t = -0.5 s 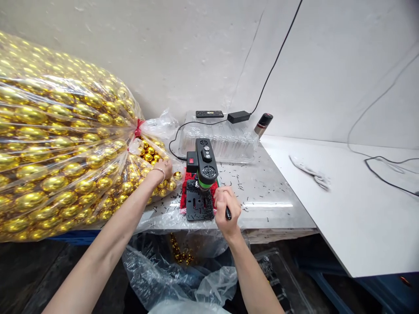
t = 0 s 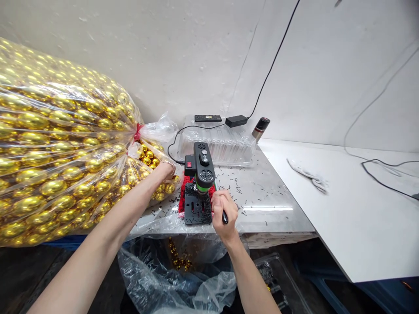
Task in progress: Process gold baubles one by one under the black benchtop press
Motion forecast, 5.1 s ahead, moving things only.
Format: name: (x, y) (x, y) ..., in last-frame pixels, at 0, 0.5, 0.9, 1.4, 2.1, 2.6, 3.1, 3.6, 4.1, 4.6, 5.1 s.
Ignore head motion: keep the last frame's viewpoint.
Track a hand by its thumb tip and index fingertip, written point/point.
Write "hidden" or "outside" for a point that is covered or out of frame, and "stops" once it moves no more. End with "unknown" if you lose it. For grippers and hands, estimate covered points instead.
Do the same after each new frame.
black press lever handle: (225, 217) (225, 219) (225, 218) (225, 219) (223, 222) (217, 223) (230, 212) (226, 218) (228, 212) (229, 214) (223, 222)
gold bauble: hidden hidden (149, 165) (191, 201) (200, 203) (199, 202) (196, 211) hidden hidden hidden hidden
gold bauble: hidden hidden (140, 178) (182, 206) hidden hidden (185, 216) (185, 264) (188, 202) (197, 203) (199, 203)
right hand: (218, 202)/(214, 213) (218, 202)/(214, 213) (218, 202)/(214, 214) (218, 202)/(213, 213) (217, 207)/(212, 216) (215, 213)/(208, 218) (221, 196)/(217, 209) (219, 201)/(214, 212) (220, 196)/(216, 209) (220, 197)/(216, 210) (217, 207)/(211, 215)

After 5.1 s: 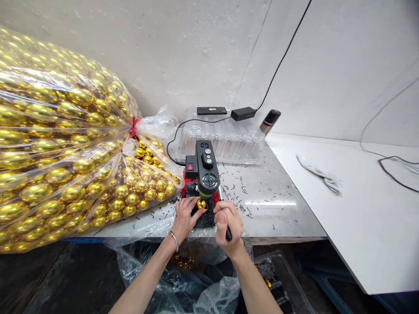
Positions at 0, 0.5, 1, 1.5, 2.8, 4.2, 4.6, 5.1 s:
black press lever handle: (228, 233) (217, 232) (237, 224) (233, 228) (231, 229) (233, 229) (224, 234) (224, 235)
gold bauble: (201, 204) (202, 204) (201, 238) hidden hidden hidden hidden hidden
gold bauble: (177, 181) (177, 181) (177, 181) (177, 181) (172, 165) (202, 205) stops
left hand: (203, 208)/(201, 199) (203, 208)/(201, 200) (204, 245)/(203, 224) (176, 176)/(173, 179) (175, 167)/(170, 164) (202, 209)/(202, 199) stops
right hand: (222, 215)/(214, 223) (216, 221)/(210, 225) (227, 202)/(222, 218) (224, 207)/(218, 219) (223, 210)/(219, 225) (224, 210)/(217, 223) (219, 218)/(212, 224) (221, 216)/(214, 224)

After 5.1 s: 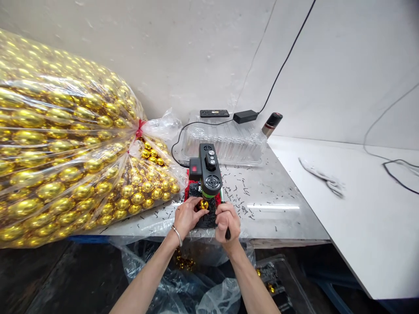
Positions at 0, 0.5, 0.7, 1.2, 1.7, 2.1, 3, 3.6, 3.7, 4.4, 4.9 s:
black press lever handle: (227, 233) (238, 225) (237, 226) (236, 227) (235, 228) (228, 232) (239, 222) (236, 227) stops
gold bauble: (204, 205) (203, 267) hidden hidden hidden hidden hidden hidden hidden hidden hidden
gold bauble: hidden (183, 279) (186, 272) (191, 205) (202, 204) (204, 204) (201, 242) hidden hidden hidden hidden
gold bauble: hidden hidden hidden hidden hidden hidden hidden hidden hidden (151, 159) (188, 205)
gold bauble: hidden hidden hidden hidden hidden hidden hidden hidden hidden (141, 173) (178, 218)
left hand: (207, 208)/(204, 199) (197, 250)/(197, 265) (193, 261)/(194, 255) (196, 206)/(194, 201) (207, 206)/(205, 198) (207, 208)/(205, 199) (207, 251)/(204, 229) (164, 164)/(163, 159) (165, 166)/(163, 159) (151, 161)/(154, 158) (186, 203)/(189, 202)
right hand: (225, 215)/(218, 223) (228, 205)/(224, 220) (228, 206)/(224, 220) (228, 207)/(222, 221) (227, 209)/(219, 219) (224, 216)/(216, 223) (230, 202)/(225, 217) (227, 207)/(222, 219) stops

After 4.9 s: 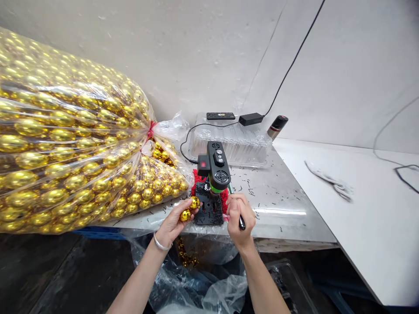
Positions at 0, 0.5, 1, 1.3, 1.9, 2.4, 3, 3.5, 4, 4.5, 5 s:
black press lever handle: (242, 222) (242, 222) (240, 226) (233, 228) (248, 214) (243, 221) (242, 222) (235, 227) (234, 227) (246, 217) (246, 218)
gold bauble: (194, 202) (207, 202) (210, 203) (210, 203) (207, 207) (203, 264) hidden hidden hidden hidden hidden
gold bauble: (185, 215) (198, 208) (197, 209) (197, 210) (197, 212) (195, 263) (207, 201) (210, 202) (212, 202) (210, 202) (187, 211)
left hand: (193, 201)/(195, 200) (211, 202)/(208, 198) (212, 205)/(211, 198) (212, 205)/(211, 198) (210, 212)/(209, 204) (202, 260)/(202, 250) (211, 203)/(208, 195) (213, 206)/(210, 198) (214, 206)/(212, 198) (215, 206)/(212, 197) (188, 210)/(192, 211)
right hand: (234, 204)/(228, 216) (234, 204)/(229, 216) (232, 209)/(226, 219) (230, 215)/(222, 219) (238, 197)/(233, 211) (235, 202)/(230, 215) (233, 205)/(229, 217) (230, 211)/(224, 219) (230, 214)/(222, 219) (238, 197)/(231, 211) (238, 198)/(231, 214)

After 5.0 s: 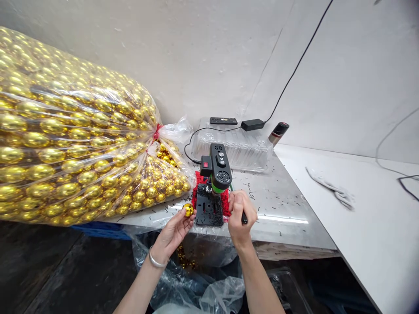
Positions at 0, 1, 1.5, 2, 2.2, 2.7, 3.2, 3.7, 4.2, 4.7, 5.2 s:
black press lever handle: (244, 217) (240, 220) (240, 221) (239, 221) (240, 221) (240, 222) (241, 222) (240, 222) (232, 227) (232, 228) (244, 218)
gold bauble: hidden hidden hidden (176, 153) (166, 155) (173, 184) (203, 202) (210, 204) (211, 205) (211, 205) (206, 263)
gold bauble: hidden hidden hidden hidden hidden (166, 197) (198, 214) hidden hidden hidden (191, 271)
left hand: (189, 210)/(193, 211) (185, 164)/(183, 159) (180, 170)/(176, 164) (183, 158)/(179, 156) (167, 148)/(170, 150) (169, 183)/(174, 182) (208, 201)/(205, 198) (212, 206)/(210, 200) (213, 207)/(210, 203) (213, 207)/(211, 202) (203, 247)/(203, 262)
right hand: (237, 198)/(230, 213) (234, 204)/(228, 215) (234, 204)/(228, 214) (233, 204)/(228, 215) (233, 205)/(228, 215) (233, 204)/(229, 216) (234, 204)/(229, 216) (233, 205)/(228, 217) (229, 214)/(222, 219) (230, 212)/(223, 218) (235, 201)/(229, 213)

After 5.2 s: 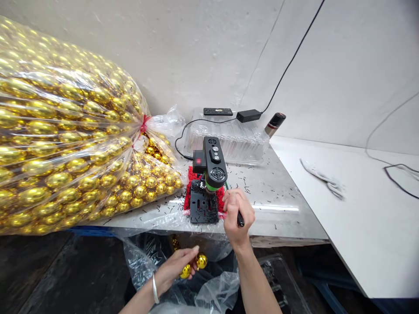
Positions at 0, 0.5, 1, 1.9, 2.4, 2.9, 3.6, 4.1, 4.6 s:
black press lever handle: (240, 219) (238, 220) (239, 220) (237, 223) (226, 226) (242, 218) (236, 223) stops
gold bauble: (185, 270) (190, 219) (190, 201) (204, 201) (205, 200) (203, 218) hidden hidden hidden
left hand: (198, 245)/(198, 260) (192, 218)/(195, 213) (190, 198)/(191, 197) (208, 204)/(206, 195) (208, 205)/(206, 196) (208, 225)/(206, 210) (172, 165)/(168, 160) (177, 164)/(172, 160) (174, 157)/(173, 156)
right hand: (231, 200)/(224, 213) (230, 201)/(225, 215) (229, 200)/(225, 213) (228, 204)/(223, 215) (221, 214)/(214, 218) (233, 199)/(226, 212) (229, 203)/(223, 216) stops

